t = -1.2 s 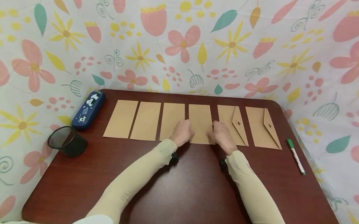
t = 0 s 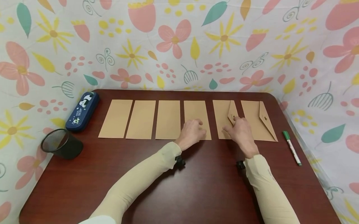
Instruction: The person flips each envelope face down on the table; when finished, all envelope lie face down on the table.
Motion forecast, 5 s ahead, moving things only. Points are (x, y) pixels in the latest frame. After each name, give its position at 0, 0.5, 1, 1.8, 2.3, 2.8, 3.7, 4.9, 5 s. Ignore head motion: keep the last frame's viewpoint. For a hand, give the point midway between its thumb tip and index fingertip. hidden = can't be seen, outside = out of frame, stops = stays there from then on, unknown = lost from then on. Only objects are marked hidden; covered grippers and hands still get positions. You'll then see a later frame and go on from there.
brown paper envelope: (227, 119) (227, 119) (227, 119) (230, 118) (230, 117) (230, 116) (231, 113) (224, 114) (224, 114)
left hand: (209, 127) (214, 129) (218, 130) (224, 129) (228, 125) (227, 124) (231, 128) (236, 123) (235, 124)
right hand: (235, 125) (242, 132) (247, 129) (255, 130) (252, 130) (246, 123) (246, 116) (229, 124) (229, 124)

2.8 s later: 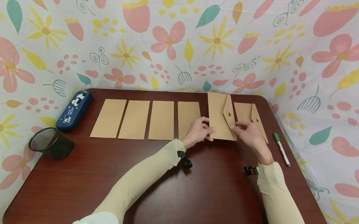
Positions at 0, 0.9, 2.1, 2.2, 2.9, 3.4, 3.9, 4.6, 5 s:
left hand: (220, 125) (223, 129) (228, 124) (226, 125) (222, 126) (219, 128) (212, 132) (214, 132) (218, 131)
right hand: (238, 124) (238, 118) (221, 125) (221, 125) (235, 124) (235, 126) (232, 126) (232, 128) (248, 123)

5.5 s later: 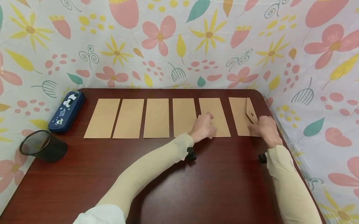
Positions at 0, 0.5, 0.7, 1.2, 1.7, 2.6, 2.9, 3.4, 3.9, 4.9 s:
brown paper envelope: (245, 116) (245, 116) (245, 117) (248, 114) (248, 113) (247, 111) (249, 111) (250, 110) (249, 108) (245, 108)
left hand: (219, 123) (229, 126) (233, 127) (241, 124) (247, 120) (243, 118) (243, 120) (248, 120) (254, 115) (249, 118)
right hand: (260, 127) (265, 129) (268, 128) (274, 125) (277, 125) (265, 119) (266, 119) (264, 116) (259, 112) (250, 120)

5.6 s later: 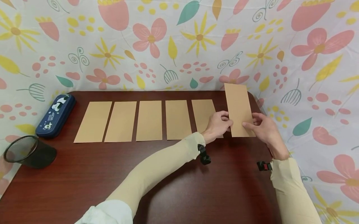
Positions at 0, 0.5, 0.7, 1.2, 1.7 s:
brown paper envelope: (240, 110) (239, 114) (238, 116) (235, 119) (235, 119)
left hand: (238, 119) (236, 127) stops
right hand: (254, 118) (254, 120) (253, 121) (250, 123) (251, 127)

